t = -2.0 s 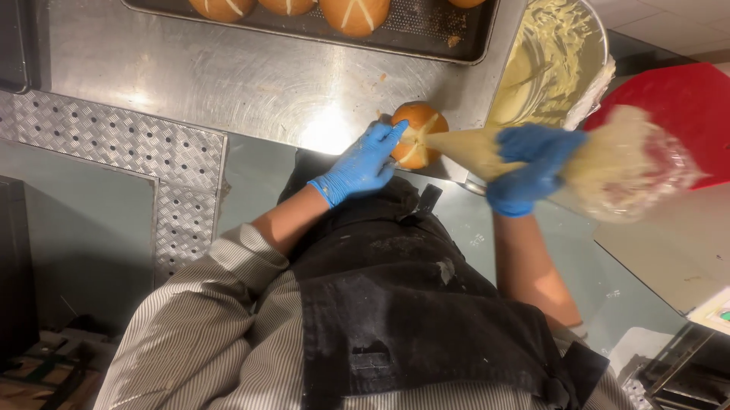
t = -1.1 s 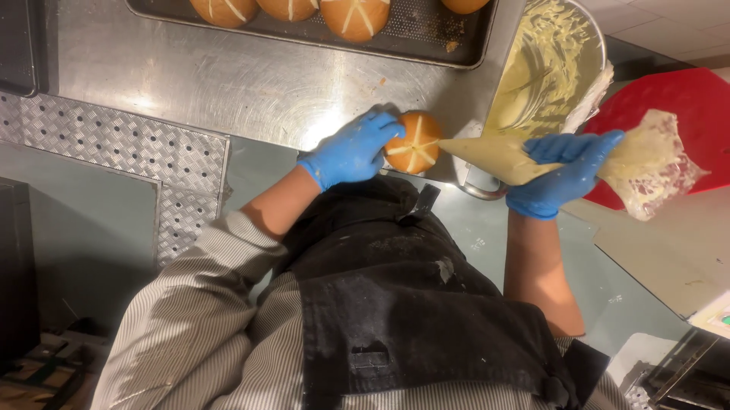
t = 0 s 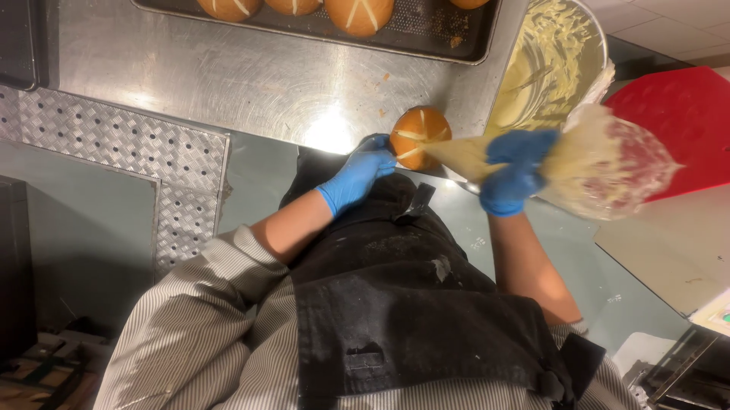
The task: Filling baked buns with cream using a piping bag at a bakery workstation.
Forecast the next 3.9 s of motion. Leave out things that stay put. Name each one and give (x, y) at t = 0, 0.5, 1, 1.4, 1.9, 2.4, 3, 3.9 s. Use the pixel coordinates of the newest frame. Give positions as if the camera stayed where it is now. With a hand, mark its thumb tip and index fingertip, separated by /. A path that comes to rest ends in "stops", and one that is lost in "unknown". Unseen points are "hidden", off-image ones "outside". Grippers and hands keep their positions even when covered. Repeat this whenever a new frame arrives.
cream-filled piping bag: (536, 161) (569, 192) (596, 218) (603, 206) (583, 220) (550, 281) (576, 284) (563, 216)
round scored bun: (420, 138) (434, 126) (430, 51) (505, 92) stops
round scored bun: hidden hidden outside outside outside outside (482, 198) (477, 175)
left hand: (393, 158)/(387, 137) (414, 128)/(429, 112) (411, 57)/(414, 41) (386, 71)/(393, 62) outside (258, 6)/outside (452, 217)/(492, 179) (446, 218)/(462, 179)
right hand: (538, 136)/(517, 144) (635, 203)/(593, 185) (674, 224)/(629, 205) (679, 211)/(628, 195) (651, 235)/(608, 219) (604, 306)/(573, 285) (633, 306)/(606, 281) (602, 210)/(576, 196)

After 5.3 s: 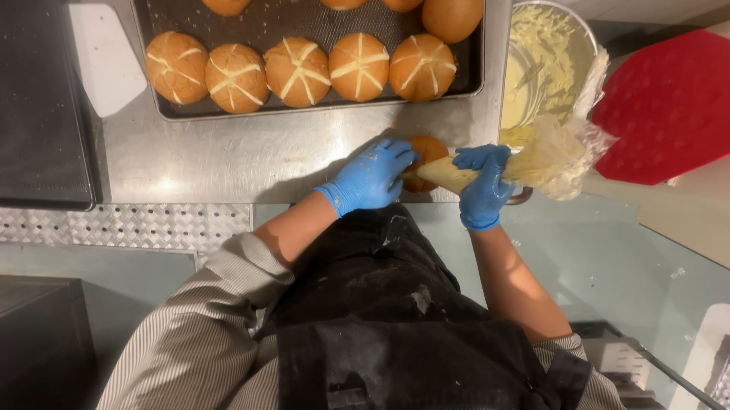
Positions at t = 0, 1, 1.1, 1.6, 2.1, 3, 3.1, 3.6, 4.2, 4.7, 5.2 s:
cream-filled piping bag: (502, 166) (485, 171) (487, 171) (536, 180) (502, 170) (534, 162) (549, 157) (504, 163) (470, 169) (522, 179) (502, 182)
left hand: (397, 184)/(414, 159) (384, 191)/(391, 146) (385, 184)/(402, 147) (382, 191)/(402, 165) (393, 196)/(399, 152) (390, 180)/(399, 159) (387, 189)/(396, 159) (393, 203)/(394, 167) (386, 189)/(387, 160) (385, 175)/(410, 154) (386, 201)/(399, 162)
right hand: (495, 151)/(479, 165) (476, 153)/(458, 161) (480, 151)/(463, 160) (580, 163)/(543, 169) (499, 151)/(476, 160) (587, 143)/(553, 126) (601, 154)/(573, 142) (523, 143)/(504, 158) (468, 147)/(449, 172) (560, 150)/(538, 174) (512, 159)/(488, 182)

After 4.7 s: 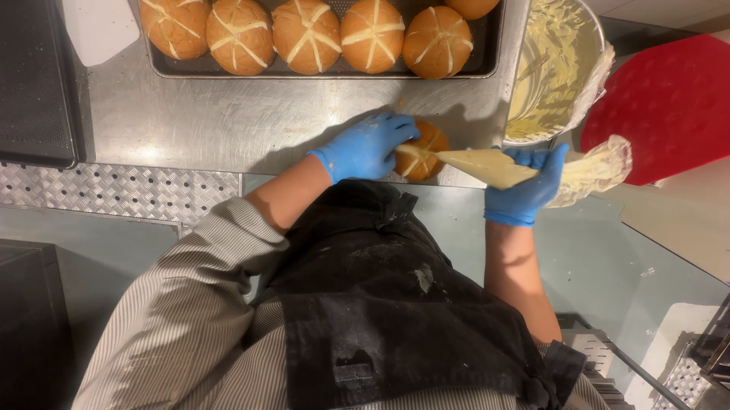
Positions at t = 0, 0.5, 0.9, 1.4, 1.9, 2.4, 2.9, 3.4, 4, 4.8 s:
cream-filled piping bag: (525, 171) (508, 172) (475, 162) (520, 172) (521, 174) (473, 170) (528, 180) (553, 208) (532, 198) (504, 222)
round scored bun: (419, 150) (417, 154) (416, 151) (424, 149) (423, 151) (416, 152) (415, 156) (418, 161) outside outside
left hand: (389, 156)/(416, 137) (386, 184)/(403, 144) (392, 183)/(402, 137) (389, 153)/(416, 135) (392, 160)/(425, 130) (391, 167)/(408, 126) (398, 159)/(401, 148) (392, 170)/(400, 155) outside outside
right hand: (565, 145)/(541, 167) (521, 149)/(493, 171) (467, 142)/(448, 161) (556, 151)/(528, 176) (551, 154)/(525, 177) (464, 148)/(444, 168) (554, 163)/(525, 181) (614, 197)/(577, 214) (596, 196)/(570, 201) (565, 228)/(541, 225)

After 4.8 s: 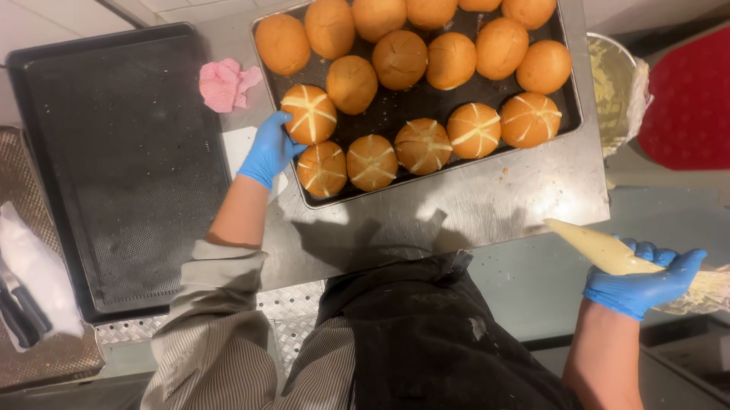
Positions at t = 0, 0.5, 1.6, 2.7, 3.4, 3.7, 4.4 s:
cream-filled piping bag: (622, 259) (637, 272) outside (588, 207) (590, 202) (618, 201) (602, 209)
round scored bun: (308, 114) (298, 125) (298, 125) hidden hidden hidden hidden
round scored bun: (351, 83) (359, 94) (533, 221) (518, 218) (521, 221) stops
left hand: (290, 114)/(298, 106) (364, 123)/(356, 69) (511, 254)/(505, 215) (504, 265)/(496, 228) (501, 243)/(492, 210) (496, 236)/(498, 213) (505, 263)/(493, 222)
right hand: (699, 256)/(667, 257) (710, 270)/(670, 286) outside (554, 198)/(546, 210) (564, 190)/(549, 204) (635, 177)/(606, 198) (582, 196)/(564, 214)

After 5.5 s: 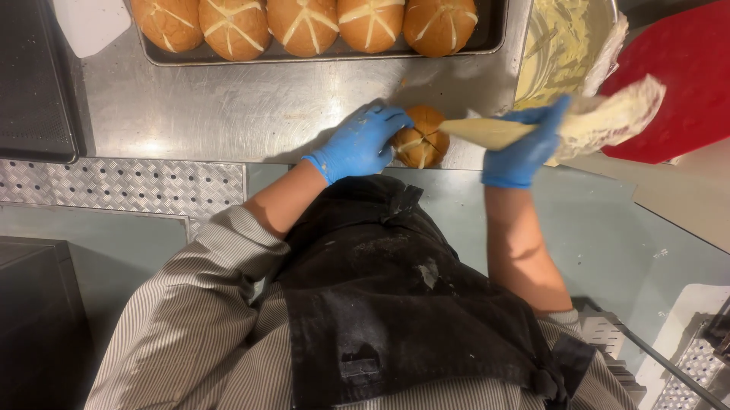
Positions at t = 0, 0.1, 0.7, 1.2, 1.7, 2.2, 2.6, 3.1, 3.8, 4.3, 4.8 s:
cream-filled piping bag: (536, 129) (542, 132) (503, 119) (480, 120) (528, 131) (535, 123) (510, 110) (490, 108) (538, 128) (496, 117) (483, 116)
round scored bun: (420, 137) (417, 138) (416, 137) (420, 136) (422, 139) (420, 138) (429, 122) (428, 124) (421, 131) stops
left hand: (386, 147)/(408, 124) (385, 155)/(405, 124) (396, 177)/(400, 121) (389, 169)/(393, 128) (391, 142)/(410, 123) (396, 175)/(404, 128) (408, 167)/(406, 114) (392, 157)/(399, 130) (387, 157)/(405, 129) (393, 163)/(405, 121) (389, 154)/(397, 122)
right hand: (564, 101)/(541, 109) (597, 111)/(560, 120) (490, 106)/(466, 127) (447, 104)/(434, 121) (549, 103)/(524, 130) (567, 112)/(554, 107) (505, 91)/(474, 118) (467, 89)/(449, 112) (567, 106)/(546, 112) (472, 102)/(453, 122) (458, 100)/(445, 115)

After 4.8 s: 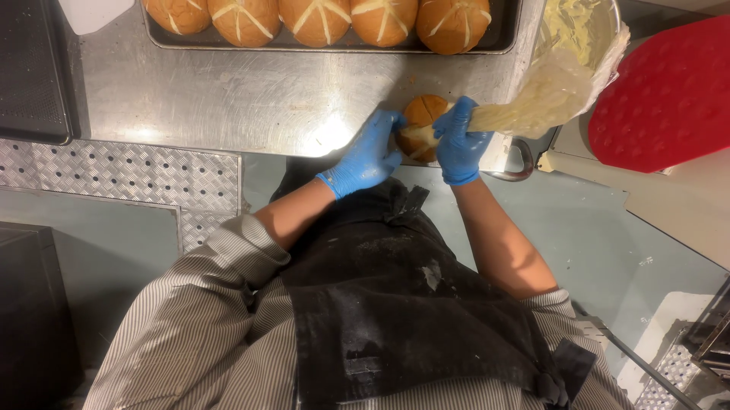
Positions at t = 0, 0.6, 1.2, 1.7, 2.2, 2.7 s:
cream-filled piping bag: (488, 117) (549, 144) (480, 117) (561, 149) (596, 222) (586, 227)
round scored bun: (424, 128) (425, 134) (420, 134) (424, 132) (432, 125) outside
left hand: (391, 151)/(402, 120) (389, 156)/(417, 118) (394, 153)/(399, 118) (411, 141)/(413, 133) (414, 118)/(427, 96) outside
right hand: (464, 100)/(449, 115) (562, 120)/(524, 140) (448, 98)/(437, 117) (581, 126)/(540, 145) (643, 204)/(602, 215) (639, 218)/(596, 224)

